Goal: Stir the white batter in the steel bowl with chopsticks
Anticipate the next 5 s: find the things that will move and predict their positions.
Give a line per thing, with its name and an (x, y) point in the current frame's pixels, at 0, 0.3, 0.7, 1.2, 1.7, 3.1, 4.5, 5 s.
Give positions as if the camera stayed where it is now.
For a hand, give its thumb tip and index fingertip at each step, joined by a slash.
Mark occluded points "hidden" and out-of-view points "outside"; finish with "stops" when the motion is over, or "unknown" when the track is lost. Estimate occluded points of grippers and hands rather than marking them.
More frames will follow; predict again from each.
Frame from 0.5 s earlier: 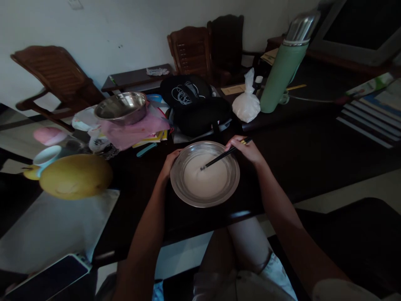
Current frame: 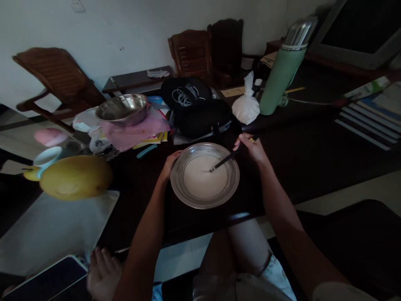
black chopsticks: (232, 155) (225, 155) (225, 154) (232, 159) (223, 162) (232, 160) (231, 154) (226, 162)
right hand: (235, 137)/(232, 147) (231, 142)/(230, 149) (232, 140)/(230, 148) (233, 138)/(232, 148) (229, 143)/(227, 151) (232, 140)/(230, 149) (233, 138)/(231, 147) (229, 143)/(228, 152)

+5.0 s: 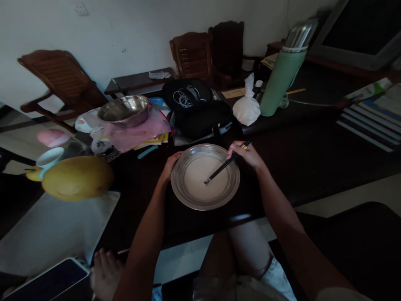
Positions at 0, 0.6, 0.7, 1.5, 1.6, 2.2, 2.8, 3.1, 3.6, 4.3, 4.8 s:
black chopsticks: (227, 163) (230, 154) (232, 160) (224, 163) (223, 159) (230, 160) (227, 155) (224, 159) (231, 154) (226, 156) (232, 157)
right hand: (230, 144)/(228, 153) (234, 139)/(232, 148) (233, 141)/(231, 150) (228, 146)/(227, 153) (230, 144)/(227, 151) (232, 143)/(230, 150) (233, 140)/(231, 148) (232, 142)/(229, 150) (235, 138)/(233, 146) (232, 142)/(230, 149) (234, 139)/(232, 148)

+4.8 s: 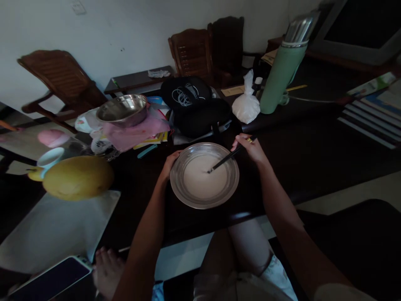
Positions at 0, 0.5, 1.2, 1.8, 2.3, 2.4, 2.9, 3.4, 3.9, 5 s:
black chopsticks: (231, 156) (225, 160) (230, 159) (229, 153) (229, 159) (223, 158) (228, 153) (229, 159) (223, 161) (226, 161)

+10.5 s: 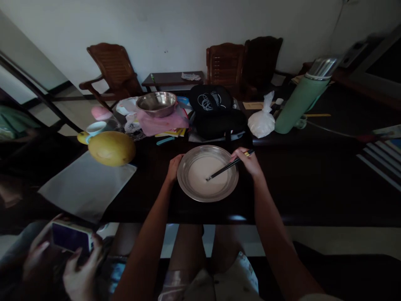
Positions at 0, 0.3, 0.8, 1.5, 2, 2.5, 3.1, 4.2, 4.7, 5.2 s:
left hand: (181, 155)/(188, 158) (182, 155)/(188, 158) (177, 151)/(187, 158) (170, 149)/(184, 156) (184, 158)/(190, 161) (176, 172)/(186, 174) (178, 176)/(182, 171) stops

